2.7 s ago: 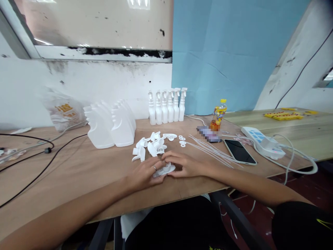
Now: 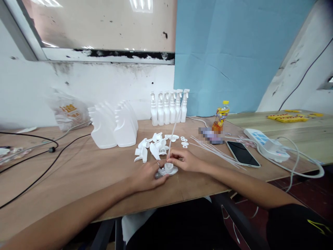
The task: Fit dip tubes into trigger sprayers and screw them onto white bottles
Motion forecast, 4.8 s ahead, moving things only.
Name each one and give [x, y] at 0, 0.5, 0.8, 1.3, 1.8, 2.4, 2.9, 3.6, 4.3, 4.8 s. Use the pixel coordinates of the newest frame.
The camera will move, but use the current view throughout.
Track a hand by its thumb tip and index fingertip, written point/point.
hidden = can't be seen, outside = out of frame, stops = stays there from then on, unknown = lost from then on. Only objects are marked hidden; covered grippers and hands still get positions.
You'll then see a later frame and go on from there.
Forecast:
white trigger sprayer: [168, 170] [166, 171] [162, 162] [179, 144] [194, 123] [202, 116] [204, 117] [202, 120] [177, 132] [179, 137]
thin translucent dip tube: [174, 130] [162, 136] [146, 132] [154, 129] [170, 126] [180, 123] [188, 120] [178, 122] hidden hidden
white plastic bottle: [125, 131] [125, 131] [125, 131] [125, 131] [122, 129] [134, 125] [135, 132] [131, 137] [142, 144] [142, 147]
left hand: [167, 176]/[170, 163] [168, 175]/[169, 167] [162, 165]/[162, 153] [141, 141]/[143, 136] [129, 131]/[113, 119] [140, 132]/[128, 114] [144, 138]/[142, 119] [140, 143]/[145, 125] [151, 150]/[157, 133] [155, 154]/[163, 137]
right hand: [167, 162]/[168, 163] [166, 163]/[170, 167] [174, 167]/[163, 156] [178, 151]/[176, 140] [190, 127]/[192, 128] [205, 117]/[200, 119] [206, 118]/[202, 120] [200, 121]/[200, 123] [171, 136]/[169, 131] [174, 143]/[175, 134]

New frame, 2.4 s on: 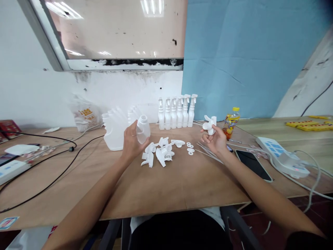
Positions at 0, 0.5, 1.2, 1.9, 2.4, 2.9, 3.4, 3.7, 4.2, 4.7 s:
white trigger sprayer: [210, 125] [212, 126] [210, 128] [183, 140] [185, 145] stops
thin translucent dip tube: [187, 130] [195, 128] [185, 130] hidden hidden hidden hidden hidden hidden hidden
white plastic bottle: [143, 131] [143, 138] [139, 142] [149, 150] [149, 153] stops
left hand: [147, 138]/[138, 121] [151, 144]/[150, 127] [147, 148]/[153, 132] [158, 156]/[164, 140] [161, 160]/[170, 145] [162, 162]/[170, 145] [162, 163]/[170, 146] [162, 163]/[170, 145] [163, 163]/[171, 147] [169, 164]/[172, 142]
right hand: [212, 126]/[207, 128] [214, 127]/[210, 128] [207, 130]/[207, 132] [177, 144]/[176, 138] [179, 151]/[181, 141] [180, 152]/[182, 141] [179, 152]/[182, 143] [177, 154]/[177, 142] [178, 155]/[179, 149] [179, 148]/[183, 152]

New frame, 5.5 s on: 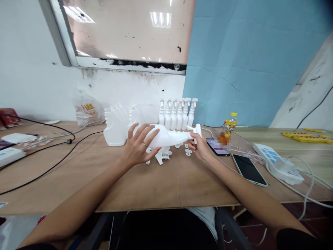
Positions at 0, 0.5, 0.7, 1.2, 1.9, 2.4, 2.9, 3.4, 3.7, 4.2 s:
white trigger sprayer: [196, 133] [200, 135] [199, 132] [199, 131] [199, 133] [183, 142] [177, 149] [197, 123] [204, 97] [212, 99]
white plastic bottle: [158, 136] [171, 124] [169, 127] [161, 138] [161, 139] [146, 148] [138, 157] [163, 140] [167, 122] [198, 122]
left hand: [159, 147]/[160, 131] [140, 132]/[139, 122] [138, 131]/[138, 122] [139, 131]/[141, 122] [147, 133]/[145, 129] [165, 156]/[169, 138] [164, 159]/[165, 147] [162, 146]/[159, 124] [160, 133]/[156, 121] [162, 152]/[161, 141]
right hand: [190, 133]/[193, 137] [198, 131]/[200, 138] [199, 129]/[202, 138] [195, 131]/[198, 139] [193, 134]/[197, 140] [178, 144]/[179, 148] [172, 153]/[171, 158] [196, 128]/[194, 136] [198, 115]/[194, 116] [194, 125]/[201, 117]

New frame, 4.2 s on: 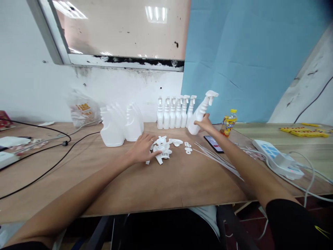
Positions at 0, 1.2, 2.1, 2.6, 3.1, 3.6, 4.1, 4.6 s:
white trigger sprayer: [211, 96] [200, 101] stops
white trigger sprayer: [158, 156] [177, 171] stops
small white gasket ring: hidden hidden [192, 141] [193, 141] [190, 141] [177, 166] [177, 169] hidden
left hand: [161, 151]/[160, 140] [175, 181]/[178, 165] [174, 177]/[178, 165] [174, 176]/[178, 165] [174, 176]/[178, 165] [176, 178]/[177, 170] [176, 178]/[177, 169] [175, 180]/[175, 174]
right hand: [193, 122]/[200, 115] [187, 149]/[187, 151] [191, 141]/[192, 143] [192, 140]/[194, 144] [189, 141]/[189, 144] [184, 167]/[177, 166] [182, 177]/[177, 170] [180, 178]/[176, 173]

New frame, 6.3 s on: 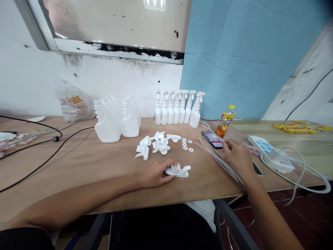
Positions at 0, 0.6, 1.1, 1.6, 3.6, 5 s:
white trigger sprayer: [178, 171] [175, 171] [176, 171] [177, 171] [208, 134] [193, 148]
thin translucent dip tube: hidden [181, 135] [188, 128] [187, 131] [193, 126] hidden
white plastic bottle: [107, 126] [107, 126] [107, 126] [107, 126] [108, 125] [151, 148]
left hand: [173, 176]/[175, 167] [174, 177]/[176, 169] [173, 177]/[177, 166] [174, 177]/[178, 167] [114, 123]/[97, 115] [156, 159]/[165, 144]

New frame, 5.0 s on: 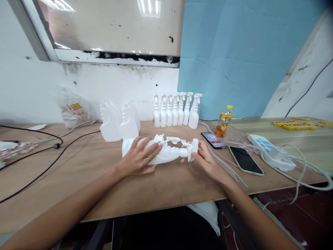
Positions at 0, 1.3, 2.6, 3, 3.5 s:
white trigger sprayer: [192, 149] [198, 154] [213, 147] [143, 61] hidden
white plastic bottle: [150, 151] [157, 158] [167, 146] [151, 95] hidden
left hand: [155, 162]/[164, 147] [160, 169]/[168, 152] [169, 154]/[173, 134] [152, 101]/[146, 91] unknown
right hand: [191, 154]/[189, 146] [185, 161]/[190, 160] [198, 152]/[200, 145] [200, 144]/[203, 134] [194, 152]/[193, 141]

